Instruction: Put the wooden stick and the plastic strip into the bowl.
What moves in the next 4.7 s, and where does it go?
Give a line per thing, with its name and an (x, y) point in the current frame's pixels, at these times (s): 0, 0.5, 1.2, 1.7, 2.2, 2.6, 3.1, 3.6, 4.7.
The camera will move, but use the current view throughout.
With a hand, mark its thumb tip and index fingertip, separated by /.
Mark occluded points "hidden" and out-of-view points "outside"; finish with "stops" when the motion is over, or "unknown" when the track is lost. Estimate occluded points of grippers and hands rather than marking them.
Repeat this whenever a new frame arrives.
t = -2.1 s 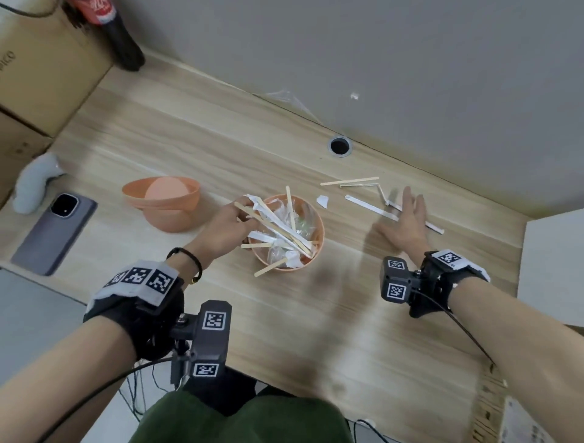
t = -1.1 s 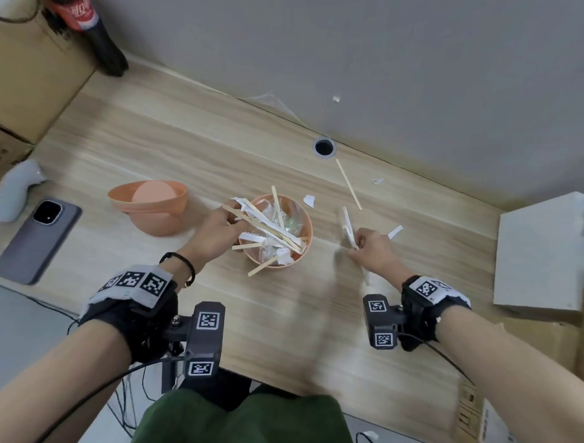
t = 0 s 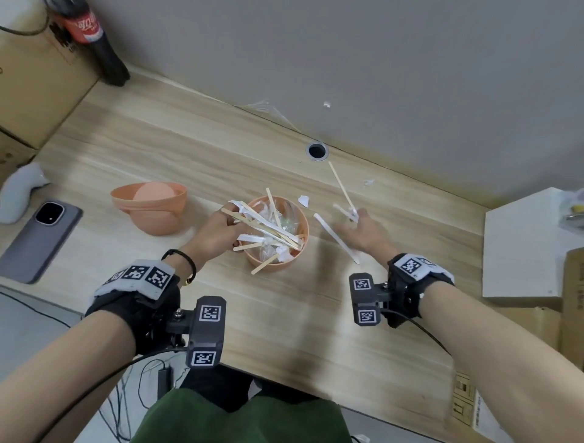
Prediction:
thin wooden stick: (342, 186) (342, 185) (331, 194) (294, 184) (318, 201) (339, 170) (274, 183) (271, 204) (278, 199)
white plastic strips: (341, 232) (350, 211) (354, 188) (295, 181) (322, 199) (342, 170) (276, 179) (271, 199) (288, 193)
small white scrap: (304, 200) (304, 200) (304, 200) (319, 206) (333, 213) hidden hidden hidden hidden
left hand: (252, 228)/(261, 215) (252, 225)/(260, 213) (252, 216)/(262, 206) (249, 217)/(256, 209) (248, 215)/(256, 206) (247, 214)/(256, 207) (257, 215)/(264, 211) (236, 197)/(246, 182) (268, 173)/(270, 164)
right hand: (339, 221)/(354, 216) (357, 222)/(359, 225) (358, 199)/(347, 194) (299, 197)/(307, 186) (346, 215)/(345, 212) (348, 191)/(346, 197) (271, 196)/(276, 207) (293, 219)/(283, 200) (298, 235)/(285, 225)

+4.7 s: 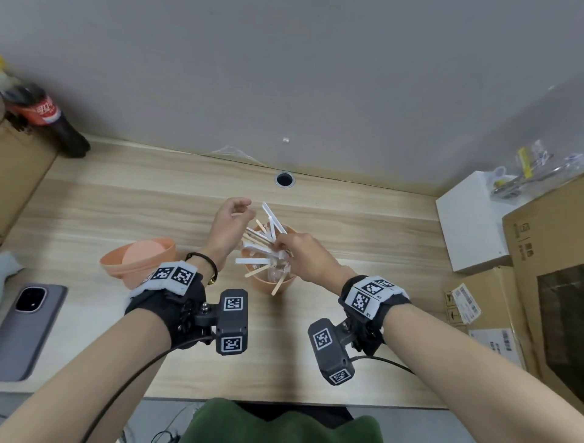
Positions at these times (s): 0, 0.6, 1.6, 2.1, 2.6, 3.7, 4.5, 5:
thin wooden stick: (266, 230) (279, 241) (269, 251) (248, 259) hidden hidden hidden hidden
white plastic strips: (273, 223) (284, 234) (270, 251) (245, 265) (258, 248) (286, 243) (285, 243) (303, 251)
left hand: (252, 209)/(252, 201) (276, 203)/(280, 207) (229, 224)/(245, 225) (231, 248)/(242, 247) (216, 240)/(228, 239) (267, 254)/(263, 255) (251, 244)/(244, 252) (250, 246)/(246, 256)
right hand: (290, 258)/(277, 252) (300, 262)/(305, 236) (292, 283)/(287, 227) (252, 283)/(238, 236) (266, 248)/(267, 247) (283, 242)/(289, 247) (287, 250)/(289, 241) (283, 257)/(283, 223)

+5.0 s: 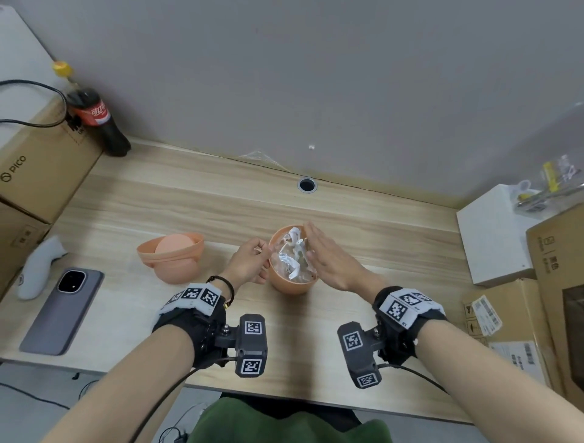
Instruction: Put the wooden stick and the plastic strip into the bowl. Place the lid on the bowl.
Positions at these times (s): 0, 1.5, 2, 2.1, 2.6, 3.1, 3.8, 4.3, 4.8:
orange plastic bowl: (293, 261) (363, 267) (330, 279) (330, 279) (330, 279) (330, 279) (330, 279) (330, 279) (333, 262)
orange domed swing lid: (172, 256) (172, 256) (172, 256) (172, 256) (224, 258) (354, 175) (380, 190) (349, 240) (377, 232)
left hand: (275, 244)/(270, 253) (327, 256)/(329, 244) (272, 228)/(275, 223) (243, 227)/(240, 215) (227, 248)/(222, 230) (320, 151)/(320, 149) (358, 166)/(357, 155) (348, 216)/(349, 204) (291, 246)/(290, 243)
right hand: (306, 255)/(308, 224) (370, 273)/(377, 253) (365, 276)/(352, 258) (357, 276)/(343, 257) (344, 278)/(333, 260) (365, 187)/(366, 179) (411, 169)/(403, 173) (354, 231)/(365, 202) (381, 204)/(375, 216)

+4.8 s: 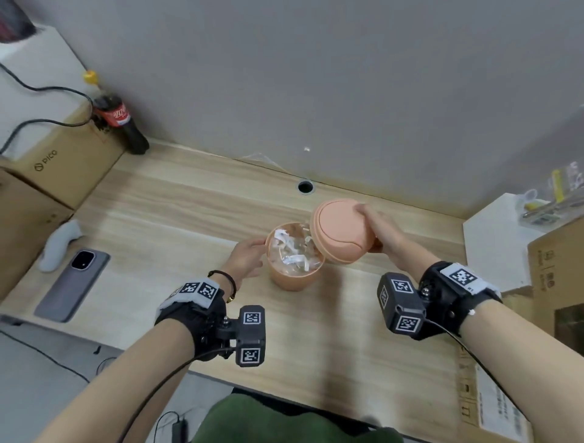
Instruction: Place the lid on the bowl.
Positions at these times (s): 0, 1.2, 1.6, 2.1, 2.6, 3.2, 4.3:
orange plastic bowl: (295, 257) (297, 254) (292, 252) (292, 249) (291, 247) (292, 246) (287, 189)
orange domed swing lid: (342, 230) (311, 241) (313, 241) (312, 239) (308, 239) (309, 240) (297, 181)
left hand: (268, 241)/(270, 239) (292, 240)/(292, 235) (291, 241)/(310, 218) (291, 243)/(307, 217) (288, 267)/(320, 215) (291, 271)/(315, 214) (286, 208)/(280, 168)
right hand: (356, 204)/(354, 218) (311, 223)/(330, 215) (315, 243)/(342, 232) (316, 248)/(342, 233) (317, 251)/(340, 223) (313, 270)/(343, 224) (306, 206)/(322, 191)

